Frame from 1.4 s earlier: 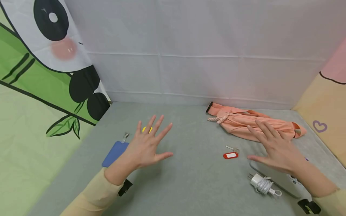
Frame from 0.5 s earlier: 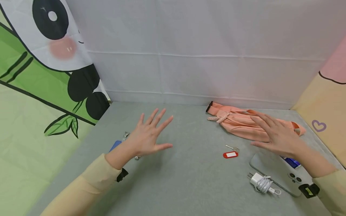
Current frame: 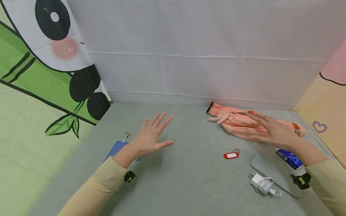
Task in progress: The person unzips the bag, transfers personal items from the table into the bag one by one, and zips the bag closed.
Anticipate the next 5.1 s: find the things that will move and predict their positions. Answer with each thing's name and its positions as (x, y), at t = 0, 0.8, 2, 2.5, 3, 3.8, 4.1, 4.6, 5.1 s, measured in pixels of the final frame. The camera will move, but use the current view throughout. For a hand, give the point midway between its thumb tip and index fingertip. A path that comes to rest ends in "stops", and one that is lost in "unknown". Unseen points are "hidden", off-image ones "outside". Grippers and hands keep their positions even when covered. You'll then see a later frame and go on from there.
pink waist bag: (250, 125) (250, 125) (252, 130) (253, 130) (254, 129) (244, 129) (234, 132) (215, 142) (197, 158)
left hand: (168, 129) (173, 124) (182, 126) (186, 124) (188, 123) (181, 121) (176, 121) (168, 119) (168, 126)
right hand: (244, 125) (246, 119) (254, 127) (255, 122) (258, 115) (243, 113) (234, 114) (214, 121) (196, 139)

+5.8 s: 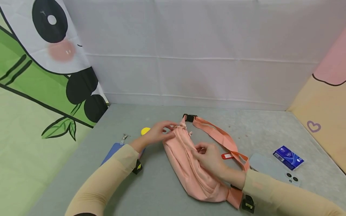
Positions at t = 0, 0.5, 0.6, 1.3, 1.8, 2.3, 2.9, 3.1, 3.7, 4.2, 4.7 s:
pink waist bag: (192, 166) (192, 167) (192, 167) (187, 172) (188, 173) (189, 166) stops
left hand: (173, 130) (174, 131) (174, 131) (175, 131) (175, 131) (176, 126) (176, 126) (177, 126) (178, 126) stops
right hand: (186, 151) (185, 152) (184, 152) (177, 155) (180, 153) (185, 142) (192, 125) (195, 123) (193, 120) (186, 122) (187, 125)

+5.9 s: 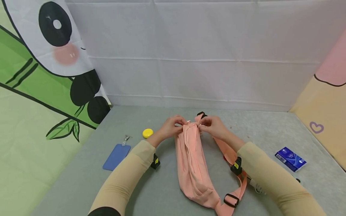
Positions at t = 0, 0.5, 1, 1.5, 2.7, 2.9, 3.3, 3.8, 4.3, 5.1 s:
pink waist bag: (194, 167) (193, 166) (192, 168) (191, 169) (191, 169) (191, 168) (191, 168) (190, 168) (190, 170) (194, 158)
left hand: (181, 127) (179, 128) (178, 130) (179, 131) (178, 139) (177, 139) (177, 139) (177, 139) (177, 139) (165, 134)
right hand: (193, 126) (196, 136) (197, 148) (193, 149) (192, 181) (192, 176) (192, 147) (190, 147) (190, 151) (202, 133)

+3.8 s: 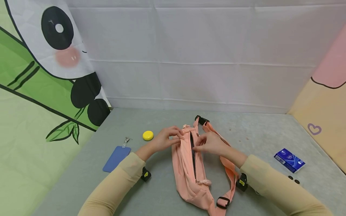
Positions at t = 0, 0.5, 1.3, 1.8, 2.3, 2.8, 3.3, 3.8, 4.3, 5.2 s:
pink waist bag: (190, 169) (190, 171) (194, 160) (195, 163) (196, 162) (197, 160) (198, 160) (196, 163) stops
left hand: (177, 140) (176, 141) (165, 135) (169, 137) (179, 137) (176, 138) (176, 139) (176, 140) stops
right hand: (190, 148) (189, 152) (201, 134) (194, 139) (194, 138) (200, 141) (201, 142) (204, 139) (216, 143) (227, 157)

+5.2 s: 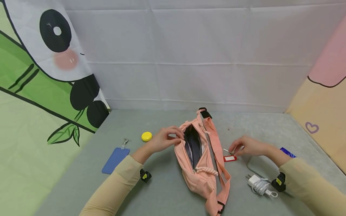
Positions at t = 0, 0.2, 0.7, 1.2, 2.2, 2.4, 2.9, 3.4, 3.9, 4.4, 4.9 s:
key with red tag: (230, 158) (230, 158) (229, 158) (235, 146) (200, 137) (196, 142) (196, 152) stops
right hand: (226, 153) (226, 154) (228, 154) (228, 140) (198, 129) (193, 135) (193, 141) (196, 140) (209, 139) (226, 142) (243, 159)

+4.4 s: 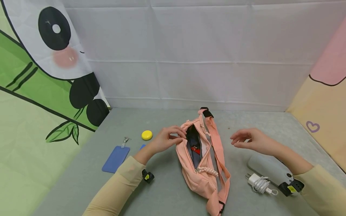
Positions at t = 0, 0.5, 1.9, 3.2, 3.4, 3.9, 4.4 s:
white charger with wrapped cable: (259, 184) (259, 184) (257, 193) (226, 148) (218, 142) (202, 137) (197, 144)
right hand: (227, 142) (244, 159) (247, 190) (218, 148) (211, 142) (197, 136) (191, 140)

